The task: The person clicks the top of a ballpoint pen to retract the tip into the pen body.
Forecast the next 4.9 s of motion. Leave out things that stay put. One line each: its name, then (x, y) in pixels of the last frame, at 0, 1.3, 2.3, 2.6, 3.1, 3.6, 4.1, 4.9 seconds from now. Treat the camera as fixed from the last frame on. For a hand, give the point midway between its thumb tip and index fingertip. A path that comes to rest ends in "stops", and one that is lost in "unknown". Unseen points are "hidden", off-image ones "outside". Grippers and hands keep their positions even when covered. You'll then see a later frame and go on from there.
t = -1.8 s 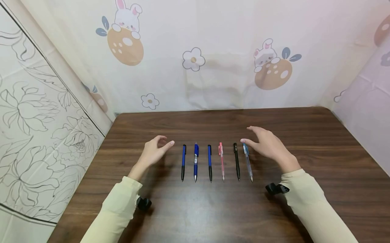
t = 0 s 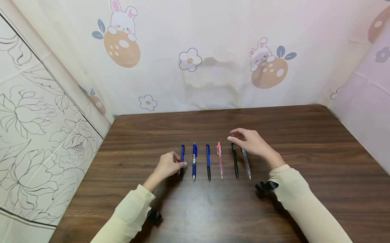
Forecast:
blue pen with black grip: (182, 162) (184, 162) (188, 159) (190, 157) (195, 157) (198, 156) (202, 155) (205, 157)
left hand: (188, 164) (189, 168) (193, 164) (197, 162) (202, 162) (203, 161) (207, 160) (212, 161)
right hand: (236, 136) (223, 142) (216, 140) (215, 139) (214, 137) stops

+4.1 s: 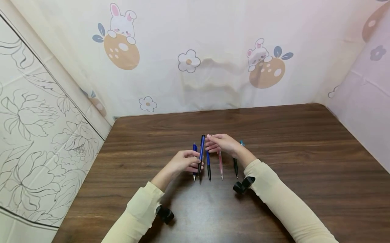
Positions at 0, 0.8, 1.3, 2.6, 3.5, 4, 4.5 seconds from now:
blue pen with black grip: (201, 155) (205, 156) (207, 158) (209, 156) (209, 156) (210, 156) (209, 152)
left hand: (206, 159) (211, 161) (213, 162) (219, 162) stops
right hand: (212, 139) (210, 137) (211, 137) (211, 135) (210, 134) (211, 134) (210, 129)

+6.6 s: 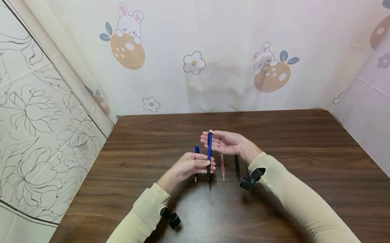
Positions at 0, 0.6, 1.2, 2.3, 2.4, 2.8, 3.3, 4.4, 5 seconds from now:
blue pen with black grip: (209, 156) (208, 158) (208, 158) (206, 157) (206, 157) (205, 157) (199, 156) (186, 159) (182, 162)
left hand: (218, 163) (217, 165) (216, 167) (214, 163) (213, 162) (211, 162) (204, 161) (192, 164) (188, 167)
right hand: (212, 132) (211, 133) (211, 133) (210, 134) (210, 134) (210, 134) (216, 140) (223, 144) (225, 144)

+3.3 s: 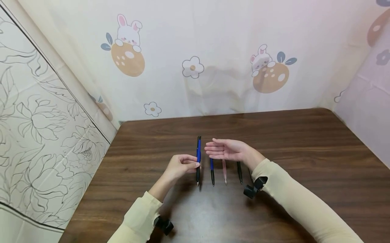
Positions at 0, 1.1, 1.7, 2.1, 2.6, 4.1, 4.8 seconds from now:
blue pen with black grip: (199, 159) (186, 162) (182, 165) (181, 166) (179, 167) (180, 163) (180, 163)
left hand: (205, 163) (192, 167) (188, 169) (187, 171) (185, 172) (201, 168) (205, 170)
right hand: (216, 142) (223, 145) (225, 146) (226, 147) (226, 147) (219, 148) (215, 147)

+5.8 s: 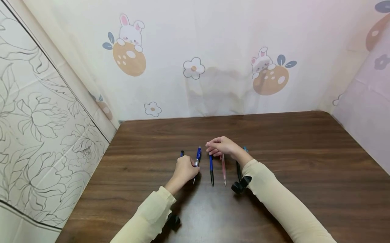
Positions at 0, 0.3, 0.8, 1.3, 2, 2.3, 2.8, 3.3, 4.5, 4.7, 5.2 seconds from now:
blue pen with white label: (197, 164) (197, 162) (199, 160) (203, 158) (206, 159) (207, 160) (211, 159) stops
left hand: (202, 170) (202, 167) (205, 164) (208, 164) (212, 164) (213, 164) (217, 164) stops
right hand: (213, 145) (213, 146) (213, 145) (213, 143) (212, 140) (213, 141) (215, 139) stops

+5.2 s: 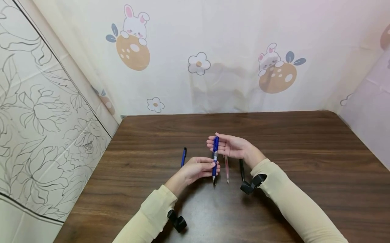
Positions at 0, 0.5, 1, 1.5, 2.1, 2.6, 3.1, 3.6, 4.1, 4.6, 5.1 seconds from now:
blue pen with white label: (215, 158) (217, 157) (217, 158) (216, 159) (215, 160) (215, 159) (214, 159) (214, 159) (214, 159) (211, 161) (208, 163)
left hand: (223, 164) (225, 164) (225, 165) (224, 165) (223, 166) (223, 166) (221, 166) (221, 166) (220, 167) (218, 168) (214, 170)

